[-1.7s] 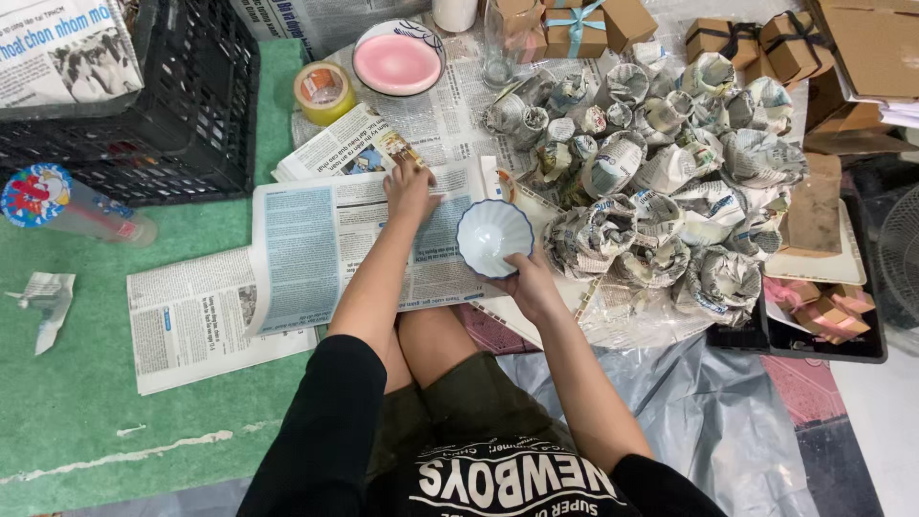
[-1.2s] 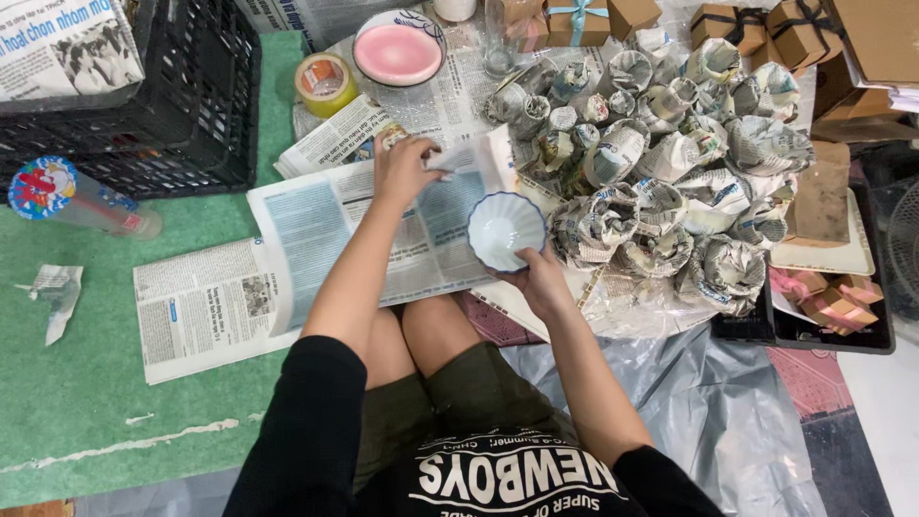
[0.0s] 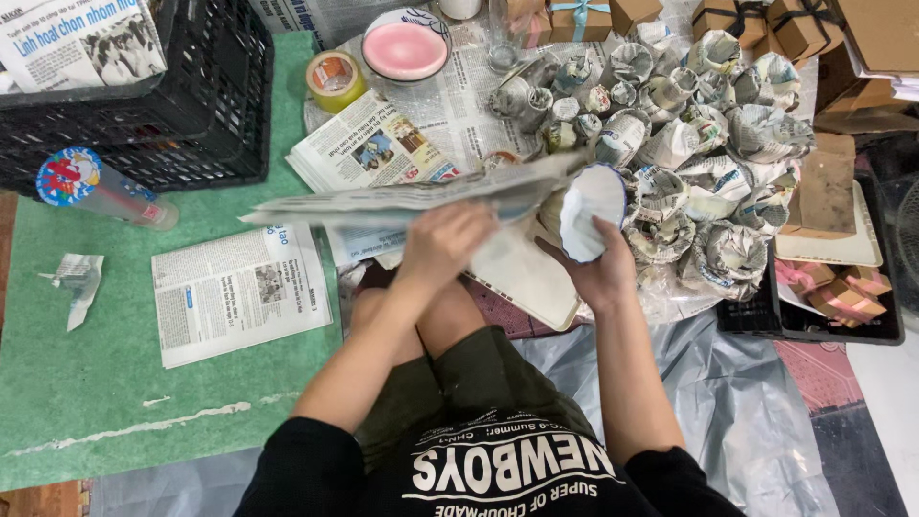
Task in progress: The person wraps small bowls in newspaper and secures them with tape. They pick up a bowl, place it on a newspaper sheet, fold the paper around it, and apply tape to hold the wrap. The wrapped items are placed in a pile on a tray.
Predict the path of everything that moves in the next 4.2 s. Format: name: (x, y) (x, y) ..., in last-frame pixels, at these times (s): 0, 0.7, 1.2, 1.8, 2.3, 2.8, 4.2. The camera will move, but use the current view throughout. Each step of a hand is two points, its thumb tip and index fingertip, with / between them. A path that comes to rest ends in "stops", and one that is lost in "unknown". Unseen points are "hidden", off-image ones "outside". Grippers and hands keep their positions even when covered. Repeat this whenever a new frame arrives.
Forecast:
white scalloped bowl with blue rim: (587, 213) (541, 244) (499, 319) (481, 211) (543, 142) (510, 239) (489, 223)
large Saigon newspaper sheet: (416, 204) (406, 242) (416, 204) (392, 229) (401, 232) (385, 228) (383, 240)
left hand: (494, 220)/(492, 221) (461, 234)/(464, 267) (396, 140)/(400, 142) (405, 95)/(434, 104) (388, 201)/(316, 152) (491, 237)/(477, 222) (467, 219)/(461, 209)
right hand: (595, 222)/(573, 207) (565, 234)/(557, 225) (522, 300)/(507, 285) (515, 189)/(498, 166) (569, 146)/(564, 138) (531, 244)/(521, 238) (533, 263)/(513, 235)

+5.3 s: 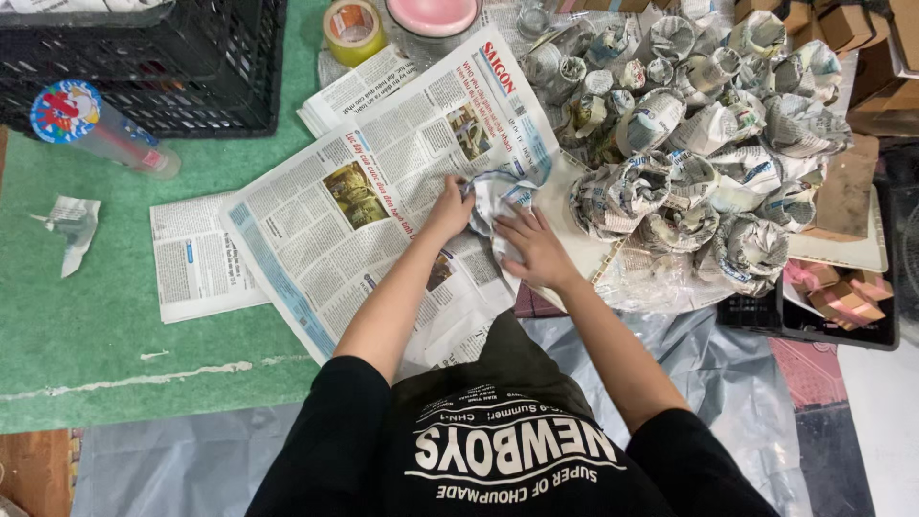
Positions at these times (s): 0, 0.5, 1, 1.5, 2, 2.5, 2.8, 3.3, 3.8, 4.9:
white scalloped bowl with blue rim: (497, 201) (494, 203) (494, 202) (497, 206) (501, 206) (489, 209) (497, 219) (490, 229) (489, 222) hidden
large Saigon newspaper sheet: (391, 208) (390, 206) (389, 194) (404, 179) (426, 169) (426, 155) (430, 161) (453, 157) (449, 146) (467, 190)
left hand: (473, 197)/(458, 181) (487, 254)/(470, 230) (481, 257)/(482, 255) (499, 236)/(496, 220) (497, 237)/(485, 203) (476, 229)/(475, 218) (493, 223)/(482, 199) (489, 226)/(486, 196) (451, 227)/(446, 214) (496, 180)/(480, 152)
right hand: (501, 261)/(493, 225) (536, 249)/(496, 230) (512, 247)/(499, 227) (504, 239)/(504, 209) (505, 239)/(499, 219) (536, 215)/(547, 204) (525, 209)/(523, 194) (510, 225)/(510, 208) (517, 214)/(547, 202) (525, 198)/(515, 190)

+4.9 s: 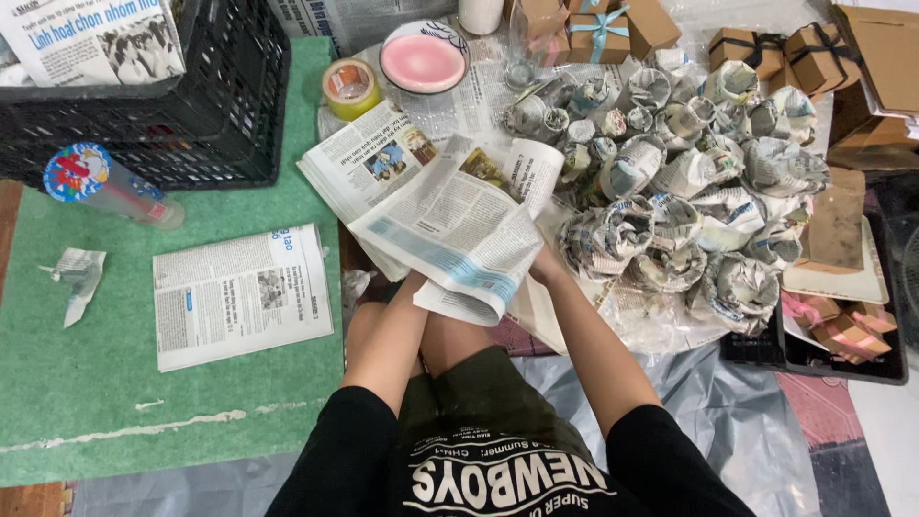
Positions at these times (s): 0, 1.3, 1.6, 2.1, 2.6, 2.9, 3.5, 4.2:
white scalloped bowl with blue rim: hidden (489, 259) (498, 259) (488, 254) (478, 250) (472, 248) (479, 243) (478, 241)
large Saigon newspaper sheet: (459, 223) (488, 190) (474, 197) (462, 205) (487, 203) (497, 179) (495, 139) (501, 169)
left hand: (486, 212)/(470, 186) (494, 212)/(478, 193) (511, 228)/(490, 205) (513, 238)/(503, 227) (503, 247)/(501, 226) (504, 249)/(488, 216) (506, 247)/(495, 204) (494, 216)/(493, 208)
right hand: (516, 228)/(506, 222) (499, 246)/(503, 213) (522, 226)/(520, 216) (517, 225)/(519, 223) (530, 235)/(534, 215) (506, 205)/(519, 187) (510, 165)/(509, 146) (511, 193)/(511, 185)

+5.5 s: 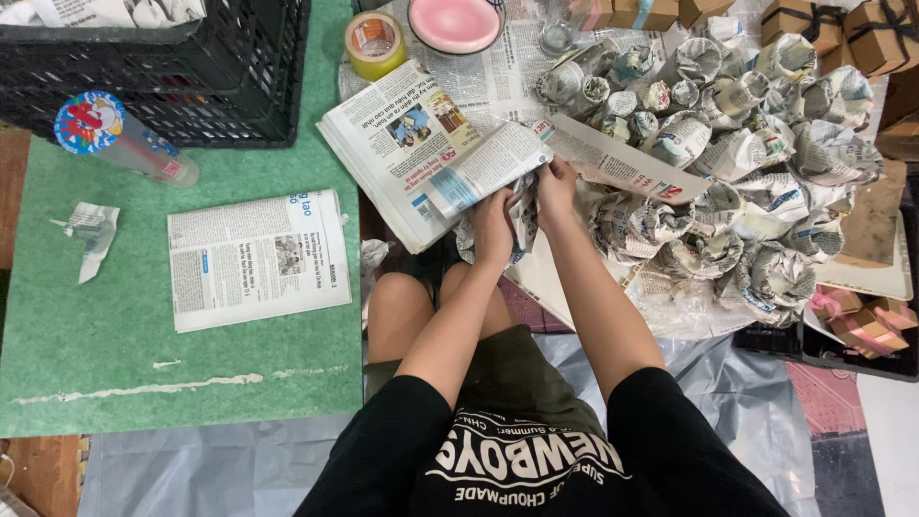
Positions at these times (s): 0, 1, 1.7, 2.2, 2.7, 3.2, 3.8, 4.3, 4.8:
large Saigon newspaper sheet: (524, 158) (526, 164) (490, 116) (582, 89) (391, 116) (398, 164) stops
left hand: (508, 205)/(511, 195) (516, 203)/(512, 200) (524, 207)/(501, 187) (531, 212)/(521, 203) (518, 204)/(510, 196) (505, 223)/(512, 193) (476, 181)/(475, 169) (493, 185)/(485, 165) (496, 209)/(495, 203)
right hand: (542, 160)/(536, 157) (528, 171)/(525, 176) (545, 95)/(542, 107) outside/(621, 0) (554, 232)/(582, 202) (555, 203)/(551, 195) (513, 237)/(498, 214) (529, 217)/(525, 195) (531, 235)/(527, 208)

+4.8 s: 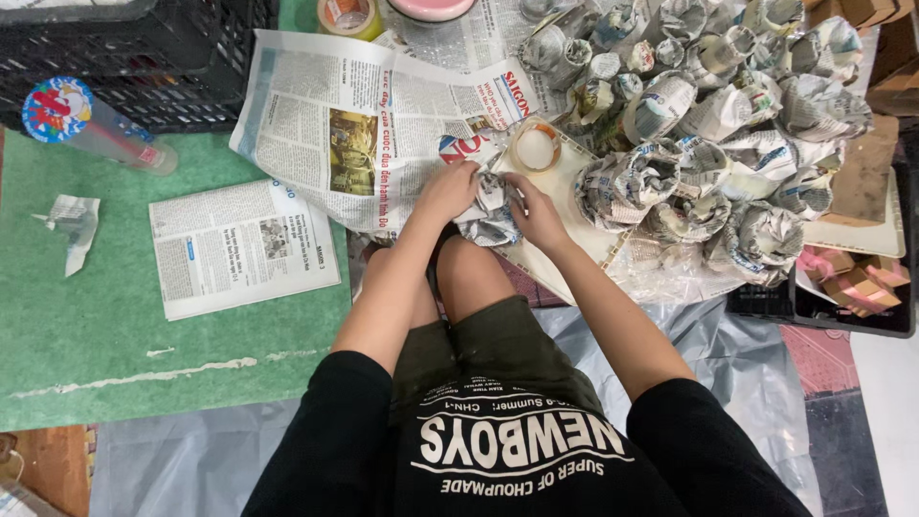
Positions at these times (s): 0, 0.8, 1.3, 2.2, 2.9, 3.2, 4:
white scalloped bowl with blue rim: (488, 211) (501, 189) (515, 205) (510, 202) (507, 220) (510, 209) (507, 211)
left hand: (476, 179)/(476, 173) (503, 177)/(480, 136) (499, 202)/(484, 132) (486, 192)/(468, 133) (477, 206)/(502, 146) (503, 192)/(502, 141) (514, 192)/(489, 153)
right hand: (513, 204)/(507, 176) (535, 175)/(529, 164) (552, 161)/(522, 154) (524, 207)/(544, 145) (518, 203)/(510, 179) (529, 190)/(518, 171) (535, 199)/(530, 175)

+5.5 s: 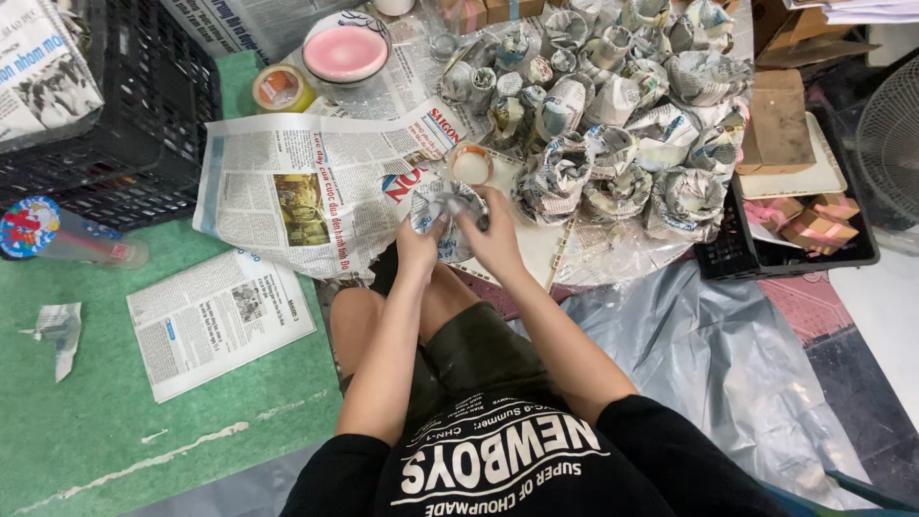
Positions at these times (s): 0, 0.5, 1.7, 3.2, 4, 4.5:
white scalloped bowl with blue rim: (449, 218) (471, 226) (474, 225) (488, 229) (474, 225) (491, 232)
left hand: (444, 219)/(438, 206) (472, 214)/(461, 203) (460, 217)/(447, 206) (444, 217)/(465, 206) (443, 224)/(445, 203) (466, 232)/(475, 220)
right hand: (461, 213)/(472, 192) (484, 224)/(492, 196) (481, 223)/(482, 196) (533, 221)/(531, 193) (504, 233)/(505, 220) (516, 241)/(523, 230)

